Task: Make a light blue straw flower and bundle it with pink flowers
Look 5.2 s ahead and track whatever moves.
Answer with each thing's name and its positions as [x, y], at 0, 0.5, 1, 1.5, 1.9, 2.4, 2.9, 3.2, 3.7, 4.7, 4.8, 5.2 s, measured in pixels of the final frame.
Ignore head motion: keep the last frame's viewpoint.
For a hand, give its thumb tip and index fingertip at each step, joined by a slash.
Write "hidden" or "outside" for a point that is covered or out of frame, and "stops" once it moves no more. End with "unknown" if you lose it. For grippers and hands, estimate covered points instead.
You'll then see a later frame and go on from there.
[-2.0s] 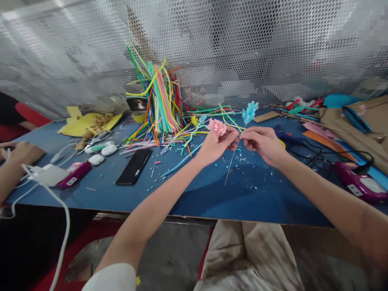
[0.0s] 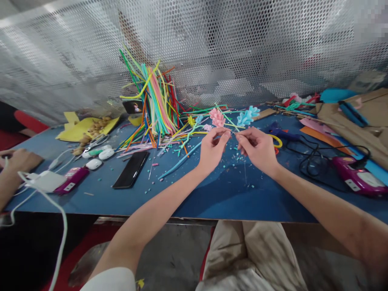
pink straw flower on a wire stem: [217, 117] [211, 129] [221, 117] [219, 113] [218, 113] [221, 110] [232, 107] [244, 100] [253, 103] [265, 104] stops
light blue straw flower on a wire stem: [248, 116] [245, 113] [246, 111] [253, 116] [252, 118] [255, 122] [252, 118] [260, 114] [258, 117] [262, 117] stops
left hand: [231, 133]/[230, 133] [232, 134]/[231, 133] [234, 135]/[235, 133] [236, 136]/[233, 135] [236, 136]/[233, 136] [235, 136]/[232, 136] [235, 137]/[235, 135] [231, 143]/[236, 134] [233, 148]/[237, 137] [234, 133]/[235, 139] stops
right hand: [238, 137]/[237, 138] [235, 140]/[235, 143] [238, 136]/[236, 136] [236, 137]/[235, 136] [237, 137]/[234, 136] [235, 136]/[235, 137] [237, 135]/[236, 138] [242, 130]/[241, 133] [240, 132]/[240, 135] [242, 131]/[240, 137] [243, 131]/[240, 135] [243, 132]/[242, 132]

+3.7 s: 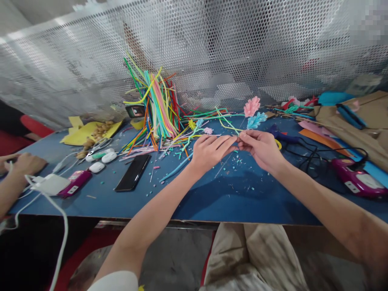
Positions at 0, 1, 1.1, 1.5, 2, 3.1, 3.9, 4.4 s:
pink straw flower on a wire stem: [252, 107] [263, 108] [261, 107] [262, 108] [264, 108] [266, 115] [263, 115] [262, 119]
light blue straw flower on a wire stem: [256, 120] [260, 121] [259, 120] [260, 121] [260, 121] [267, 127] stops
left hand: [233, 151]/[237, 140] [233, 136]/[235, 142] [233, 135]/[235, 143] [234, 135]/[235, 142] [235, 139]/[236, 145] [240, 143]/[240, 146] [240, 145]/[244, 144] [240, 148]/[241, 146]
right hand: [239, 135]/[240, 138] [242, 134]/[240, 140] [242, 134]/[240, 138] [243, 135]/[242, 134] [245, 132]/[245, 138] [245, 133]/[248, 135] [244, 134]/[246, 136] [242, 138]/[245, 139]

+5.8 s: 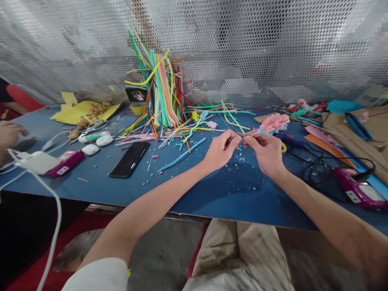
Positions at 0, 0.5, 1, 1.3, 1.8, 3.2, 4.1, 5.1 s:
pink straw flower on a wire stem: [275, 122] [275, 120] [279, 126] [271, 110] [243, 122] [235, 119] [259, 100] [277, 106]
light blue straw flower on a wire stem: [269, 131] [268, 122] [268, 113] [281, 95] [262, 112] [259, 107] [281, 110] [289, 116]
left hand: [242, 138]/[239, 145] [244, 141]/[245, 150] [246, 138]/[245, 148] [245, 136]/[242, 136] [244, 132]/[239, 135] [242, 132]/[240, 134] [244, 140]/[245, 135] [247, 137]/[246, 141]
right hand: [245, 138]/[245, 137] [249, 141]/[247, 141] [247, 140]/[245, 144] [255, 133]/[256, 137] [246, 140]/[247, 142] [250, 135]/[251, 141] [252, 131]/[250, 132] [252, 133]/[250, 136]

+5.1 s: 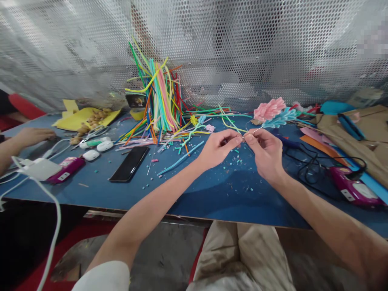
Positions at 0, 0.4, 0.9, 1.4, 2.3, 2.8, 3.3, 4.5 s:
pink straw flower on a wire stem: [269, 110] [266, 111] [260, 112] [261, 111] [249, 119] [245, 123] [245, 122] [256, 120]
light blue straw flower on a wire stem: [281, 119] [275, 122] [271, 118] [275, 124] [261, 129] [256, 134] [257, 133] [266, 131]
left hand: [243, 140]/[242, 144] [242, 147]/[241, 140] [241, 145]/[241, 139] [238, 147]/[240, 142] [232, 145]/[239, 145] [230, 148]/[236, 149] [229, 147]/[235, 149] [240, 149]/[236, 145]
right hand: [247, 135]/[246, 139] [247, 135]/[247, 140] [248, 134]/[246, 129] [246, 137]/[247, 125] [242, 139]/[238, 134] [240, 142]/[238, 143] [240, 143]/[237, 144] [243, 140]/[241, 141]

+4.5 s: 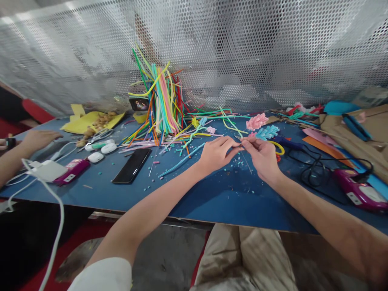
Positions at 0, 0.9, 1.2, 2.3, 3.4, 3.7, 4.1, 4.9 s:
pink straw flower on a wire stem: [257, 122] [257, 122] [254, 120] [258, 120] [252, 137] [255, 132] [253, 133] [250, 133]
light blue straw flower on a wire stem: [267, 133] [266, 133] [267, 132] [270, 130] [262, 146] [259, 151] [257, 150] [253, 147]
right hand: [244, 142]/[242, 143] [242, 142]/[240, 143] [242, 142]/[241, 146] [243, 141]/[242, 143] [249, 142]/[247, 133] [254, 136]/[250, 135] [252, 136]/[248, 135] [253, 133]/[250, 125]

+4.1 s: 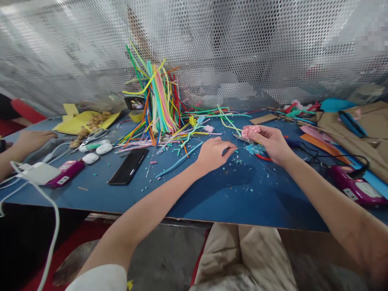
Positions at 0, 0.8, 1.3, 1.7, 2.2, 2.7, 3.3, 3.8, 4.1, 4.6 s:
pink straw flower on a wire stem: [250, 132] [248, 131] [245, 131] [244, 131] [245, 133] [246, 134] [233, 111] [249, 122] [249, 121] [245, 121]
light blue straw flower on a wire stem: [255, 149] [251, 145] [250, 143] [249, 143] [247, 144] [249, 146] [244, 121] [262, 134] [262, 132] [261, 131]
left hand: [235, 149]/[234, 150] [233, 146]/[232, 146] [231, 146]/[231, 146] [232, 147]/[232, 147] [230, 146]/[230, 146] [232, 147]/[231, 150] [224, 135]/[225, 136] [235, 145]/[233, 147] [234, 144]/[234, 146] [233, 144]/[232, 150]
right hand: [250, 134]/[245, 133] [251, 131]/[247, 123] [253, 134]/[249, 126] [251, 134]/[247, 130] [249, 136]/[247, 126] [252, 132]/[249, 133] [251, 134]/[248, 137] [238, 144]/[236, 144] stops

